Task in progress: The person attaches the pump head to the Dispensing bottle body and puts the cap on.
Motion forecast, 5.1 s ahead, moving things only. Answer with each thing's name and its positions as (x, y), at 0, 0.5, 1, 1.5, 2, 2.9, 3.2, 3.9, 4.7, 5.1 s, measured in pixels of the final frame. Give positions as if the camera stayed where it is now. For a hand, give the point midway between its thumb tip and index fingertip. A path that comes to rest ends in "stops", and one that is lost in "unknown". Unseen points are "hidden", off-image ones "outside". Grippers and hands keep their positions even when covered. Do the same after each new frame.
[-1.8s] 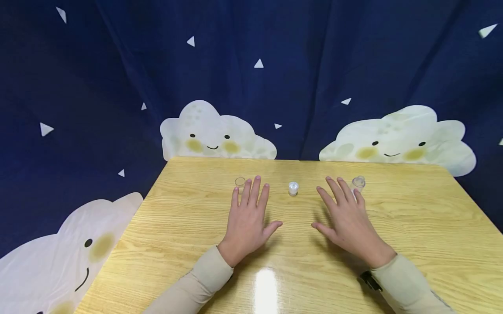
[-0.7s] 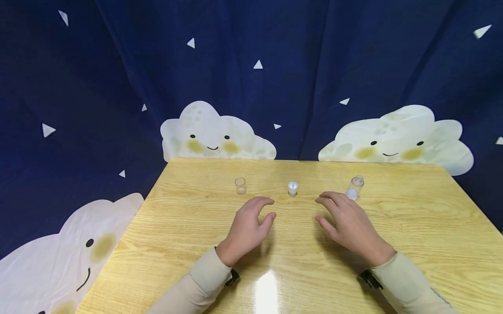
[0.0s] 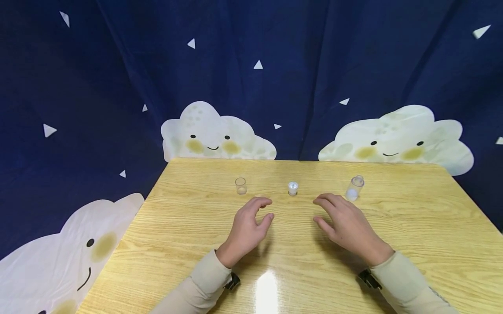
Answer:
right hand: (316, 210) (323, 209) (334, 206) (347, 201) (364, 195) (360, 181) (355, 179) (351, 183) stops

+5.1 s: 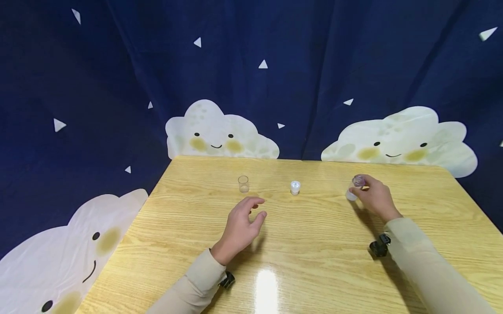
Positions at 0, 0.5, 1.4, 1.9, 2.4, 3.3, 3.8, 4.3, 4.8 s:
clear dispensing bottle body: (355, 188) (355, 188) (353, 190) (349, 189) (345, 188) (331, 194) (327, 197) stops
left hand: (268, 207) (267, 207) (267, 208) (266, 208) (266, 207) (265, 208) (264, 207) (266, 199) (276, 183)
right hand: (355, 184) (355, 184) (350, 183) (344, 183) (340, 184) (325, 191) (320, 195) stops

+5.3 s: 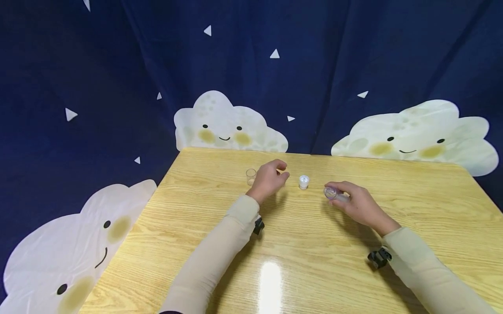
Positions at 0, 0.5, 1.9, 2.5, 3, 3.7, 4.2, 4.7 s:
white pump head: (303, 182) (303, 182) (303, 180) (303, 181) (303, 181) (302, 178) (297, 174) (290, 176)
left hand: (289, 169) (290, 170) (307, 178) (309, 181) (309, 182) (307, 179) (302, 174) (297, 176)

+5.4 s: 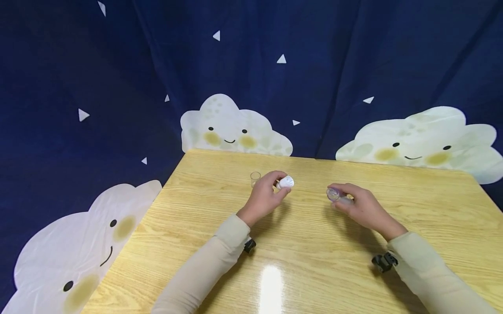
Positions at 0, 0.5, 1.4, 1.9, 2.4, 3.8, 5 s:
clear dispensing bottle body: (340, 198) (337, 198) (326, 198) (321, 198) (319, 198) stops
white pump head: (285, 182) (285, 185) (288, 188) (288, 189) (291, 190) (296, 193) (297, 193)
left hand: (291, 182) (292, 186) (294, 187) (294, 188) (297, 190) (303, 194) (301, 191)
right hand: (332, 194) (328, 194) (319, 196) (314, 197) (312, 198) (308, 198) (307, 198)

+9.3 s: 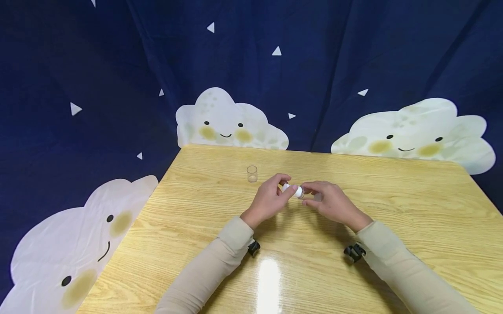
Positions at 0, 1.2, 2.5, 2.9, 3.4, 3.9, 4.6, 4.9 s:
left hand: (296, 184) (299, 192) (296, 192) (295, 195) (294, 194) (297, 194) stops

